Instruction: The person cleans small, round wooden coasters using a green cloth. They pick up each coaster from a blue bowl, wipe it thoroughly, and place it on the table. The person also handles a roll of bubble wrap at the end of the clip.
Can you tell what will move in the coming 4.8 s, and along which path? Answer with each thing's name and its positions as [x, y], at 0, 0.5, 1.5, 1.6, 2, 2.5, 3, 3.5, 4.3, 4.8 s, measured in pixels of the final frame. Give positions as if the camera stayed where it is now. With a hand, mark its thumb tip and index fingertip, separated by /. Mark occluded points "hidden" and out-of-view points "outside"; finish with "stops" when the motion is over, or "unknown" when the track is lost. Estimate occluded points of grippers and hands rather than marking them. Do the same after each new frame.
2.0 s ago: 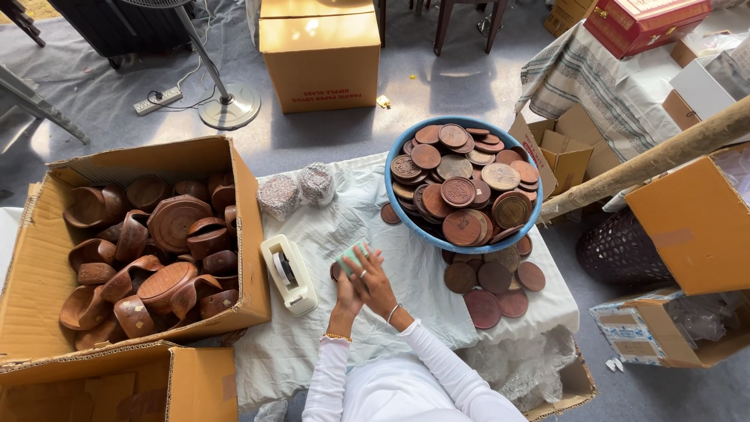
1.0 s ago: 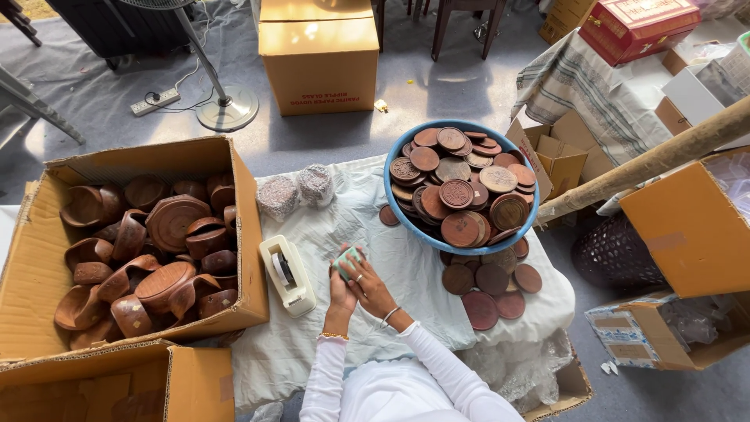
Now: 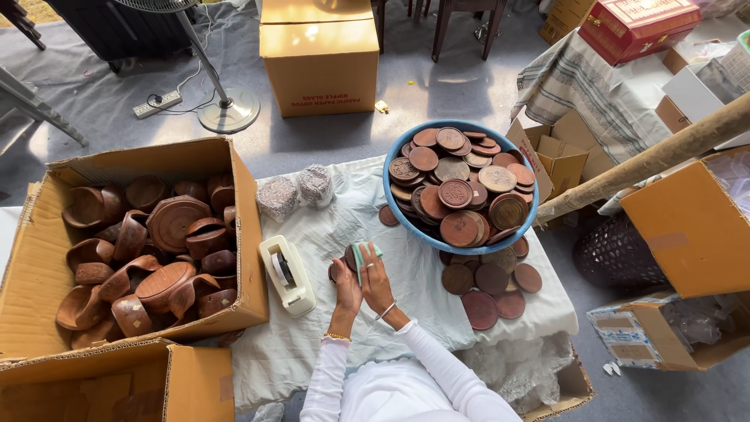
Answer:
green cloth: [364, 254] [367, 256] [370, 261] [369, 260] [365, 256] [371, 260] [375, 264] [374, 267] [369, 259] [371, 257]
dark round wooden coaster: [353, 258] [359, 265] [364, 269] [363, 268] [364, 268] [364, 269] [365, 260] [364, 257] [360, 265] [363, 265]
left hand: [333, 258]/[356, 245] [341, 258]/[365, 248] [353, 260]/[373, 254] [351, 259]/[368, 249] [345, 259]/[354, 253] [370, 269]/[367, 258] [365, 260]/[363, 257] [366, 262]/[358, 254] [367, 266]/[362, 255] [369, 263]/[364, 253]
right hand: [363, 264]/[364, 242] [364, 257]/[363, 241] [367, 259]/[364, 245] [371, 256]/[366, 244] [358, 270]/[351, 252] [375, 255]/[370, 245] stops

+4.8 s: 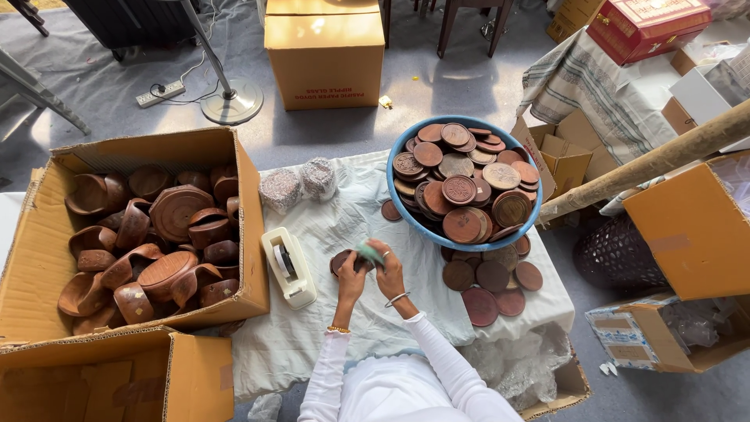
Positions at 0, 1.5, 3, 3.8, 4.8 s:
green cloth: [370, 253] [394, 274] [393, 272] [376, 237] [369, 229]
dark round wooden coaster: [362, 261] [350, 263] [346, 258] stops
left hand: [369, 260]/[364, 250] [342, 266]/[345, 257] [352, 278]/[320, 256] [355, 284]/[338, 264] [343, 314]/[338, 288]
right hand: [377, 258]/[373, 237] [394, 270]/[395, 276] [391, 268]/[390, 269] [383, 264]/[369, 244] [375, 244]/[373, 244]

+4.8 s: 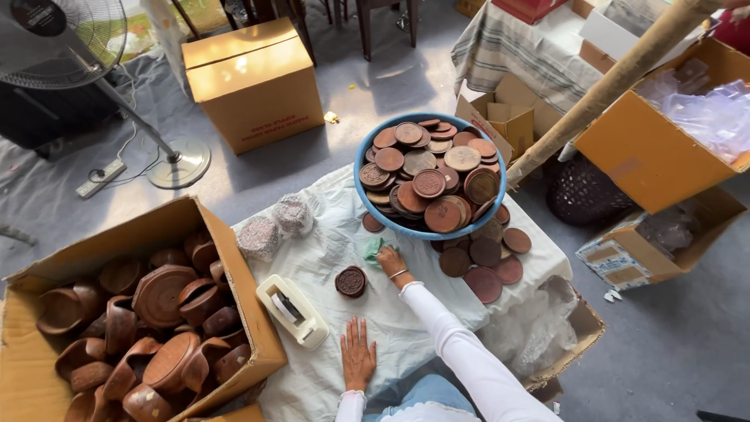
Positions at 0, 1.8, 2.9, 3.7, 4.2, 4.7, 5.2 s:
green cloth: [371, 250] [420, 233] stops
clear bubble wrap sheet: hidden [551, 314] [540, 294] [414, 263] [396, 279] [388, 280] [383, 287]
right hand: [379, 260]/[376, 261] [570, 285]/[570, 284] [523, 294]/[554, 285] [532, 282]/[542, 275] [390, 263]/[389, 233] [377, 227]/[381, 225] [376, 263]/[370, 244]

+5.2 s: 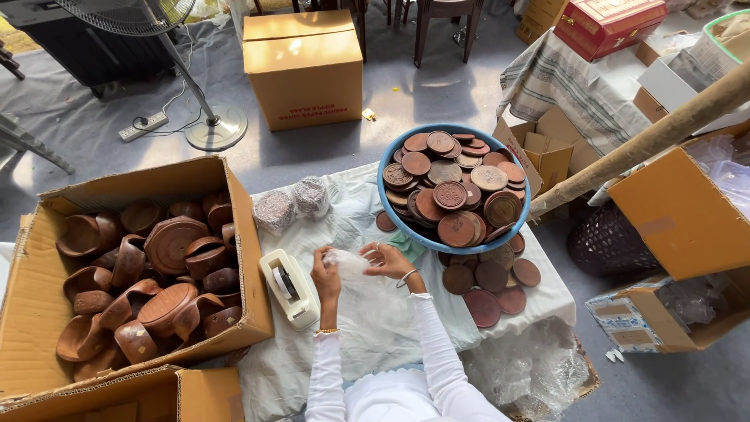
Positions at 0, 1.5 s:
left hand: [332, 260]/[330, 247] [317, 255]/[314, 253]

